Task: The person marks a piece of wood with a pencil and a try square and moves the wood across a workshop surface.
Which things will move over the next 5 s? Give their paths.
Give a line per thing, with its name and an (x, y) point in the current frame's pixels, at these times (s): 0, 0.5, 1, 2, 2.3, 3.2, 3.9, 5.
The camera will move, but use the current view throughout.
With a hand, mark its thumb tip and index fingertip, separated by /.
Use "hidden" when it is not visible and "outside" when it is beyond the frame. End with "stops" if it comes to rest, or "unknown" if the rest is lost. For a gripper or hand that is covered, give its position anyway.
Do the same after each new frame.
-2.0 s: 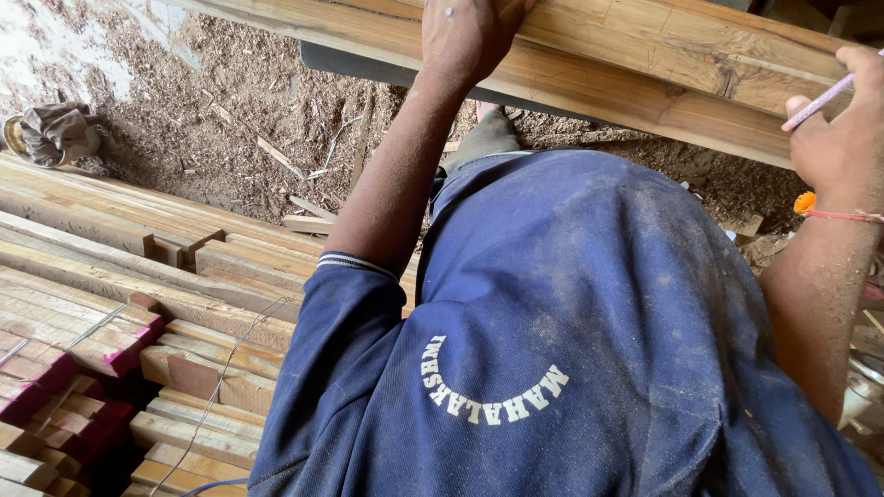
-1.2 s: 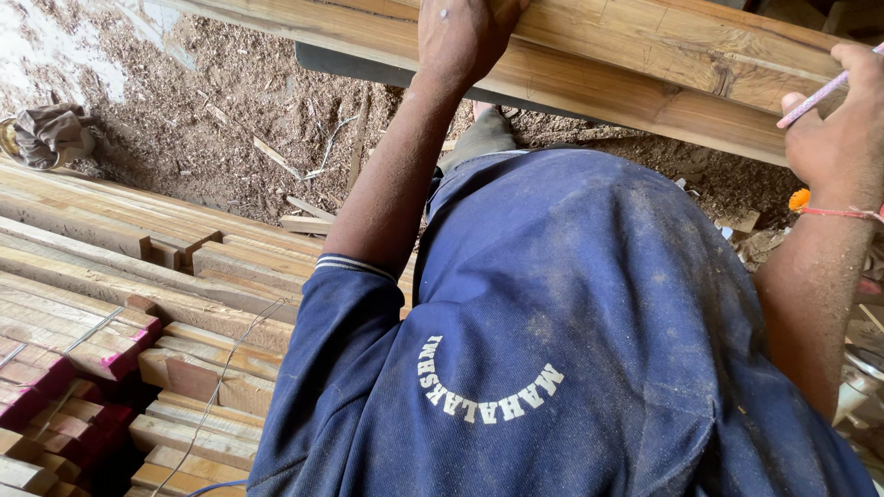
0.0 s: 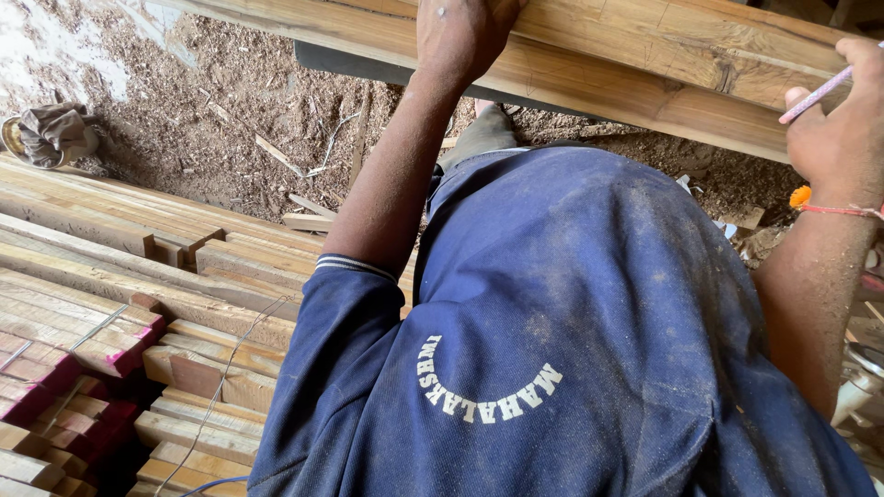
pink pencil: (822, 91) (821, 90) (827, 84) (824, 91) (831, 89) (817, 88) (824, 100) outside
long wooden beam with pencil marks: (696, 52) (694, 53) (699, 50) (709, 51) (710, 52) (716, 54) (704, 41) (680, 47)
left hand: outside outside/(496, 1) outside outside outside (528, 51)/outside (493, 48)/outside (492, 41)/outside
right hand: (797, 110)/(841, 69) (794, 113)/(838, 72) (796, 114)/(839, 73) (792, 103)/(847, 64) (794, 104)/(847, 62) (783, 102)/(842, 57) (788, 98)/(870, 57) outside

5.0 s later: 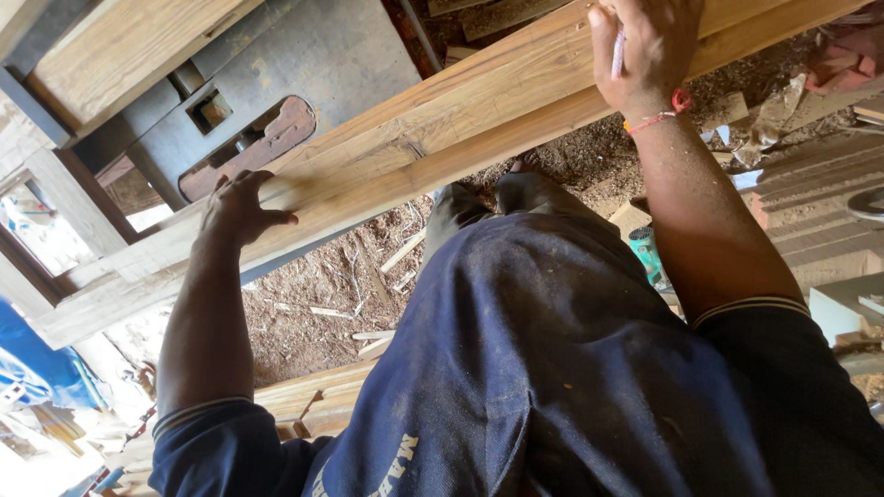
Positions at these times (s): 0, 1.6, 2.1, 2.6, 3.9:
pink pencil: (619, 50) hidden hidden (789, 12) (875, 0)
left hand: (297, 223)/(271, 171) (305, 221)/(267, 183) (303, 220)/(264, 182) stops

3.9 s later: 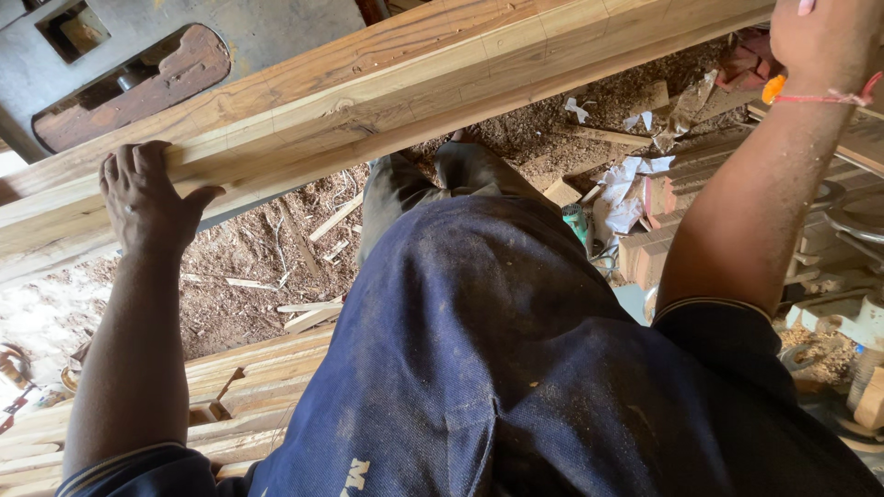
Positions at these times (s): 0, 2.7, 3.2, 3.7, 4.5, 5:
pink pencil: (807, 6) hidden hidden outside outside (721, 9)
long wooden beam with pencil marks: (331, 124) (346, 141) (354, 133) (345, 145) (352, 136) (356, 139)
left hand: (220, 195)/(164, 156) (241, 216)/(174, 180) (240, 210)/(177, 173) (236, 211)/(188, 178) (241, 208)/(188, 162) (246, 208)/(194, 168)

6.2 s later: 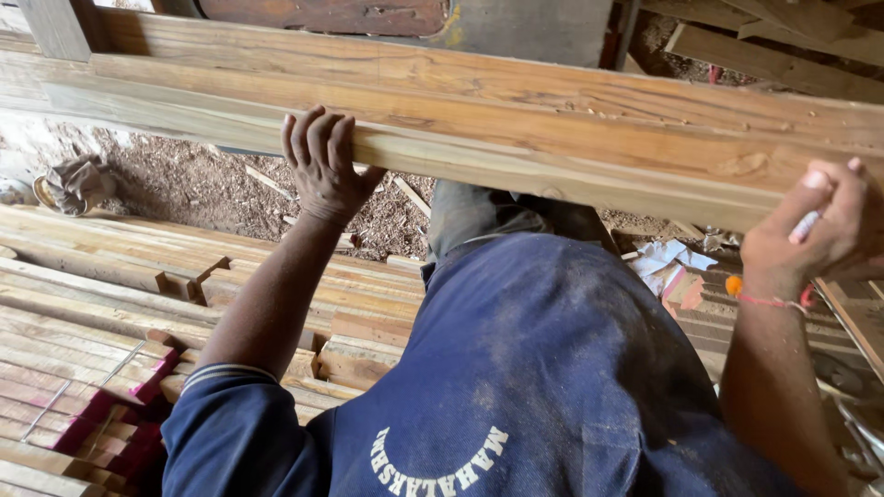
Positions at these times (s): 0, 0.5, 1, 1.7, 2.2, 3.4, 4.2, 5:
pink pencil: (809, 221) (808, 205) (809, 194) (811, 179) (799, 191) (839, 185) (834, 191) (827, 186)
long wooden beam with pencil marks: (532, 168) (524, 154) (510, 159) (538, 151) (516, 159) (545, 156) (545, 159) (548, 147)
left hand: (388, 152)/(348, 118) (398, 146)/(364, 109) (395, 143)/(371, 110) (384, 159)/(358, 123) (382, 155)/(362, 125) (385, 154)/(362, 118) (392, 152)/(361, 113) (390, 147)/(363, 106)
right hand: (815, 185)/(810, 176) (823, 166)/(821, 143) unknown

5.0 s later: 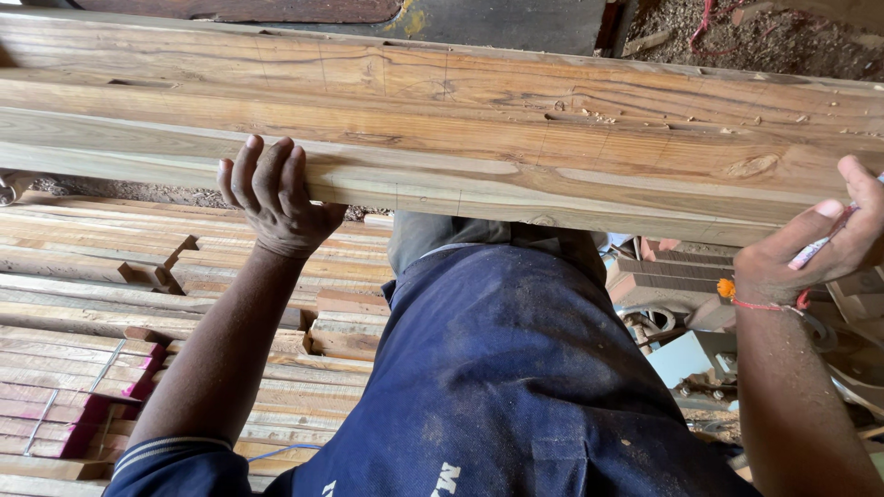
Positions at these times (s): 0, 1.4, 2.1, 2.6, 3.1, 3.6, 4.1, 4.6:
pink pencil: (833, 229) (748, 277) (748, 232) (751, 218) (726, 225) (710, 162) (747, 127) (740, 149)
long wooden beam with pencil marks: (525, 191) (463, 239) (487, 231) (495, 187) (515, 181) (506, 175) (533, 160) (513, 184)
left hand: (340, 190)/(297, 148) (304, 222)/(249, 183) (305, 212)/(237, 174) (306, 189)/(263, 96) (325, 194)/(301, 110) (354, 220)/(314, 131) (379, 238)/(333, 157) (373, 253)/(324, 185)
right hand: (831, 202)/(853, 164) (752, 259)/(757, 234) (771, 197)/(755, 208) (736, 197)/(787, 191) (681, 208)/(767, 195) (704, 137)/(727, 143) (765, 89)/(740, 127) (742, 123)/(726, 142)

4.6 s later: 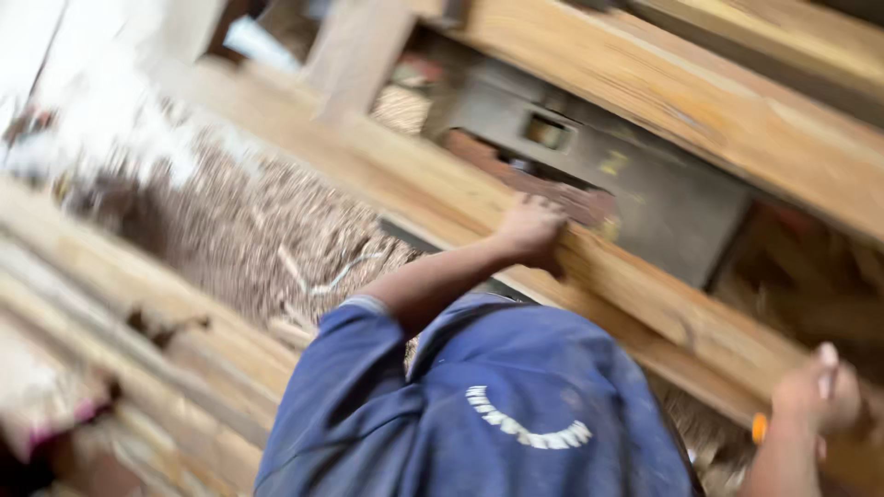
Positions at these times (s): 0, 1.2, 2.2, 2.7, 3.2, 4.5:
pink pencil: (826, 376) (881, 398) outside (864, 374) outside outside
long wooden beam with pencil marks: (660, 306) (708, 310) (729, 309) (721, 302) (750, 305) (809, 322)
left hand: (559, 285)/(557, 230) (595, 279)/(601, 220) (603, 277)/(608, 217) (620, 295)/(654, 217) (660, 317)/(710, 246) (676, 316)/(726, 243)
right hand: (829, 354)/(814, 369) outside/(874, 389) outside/(883, 373) (878, 346)/(867, 362) outside outside

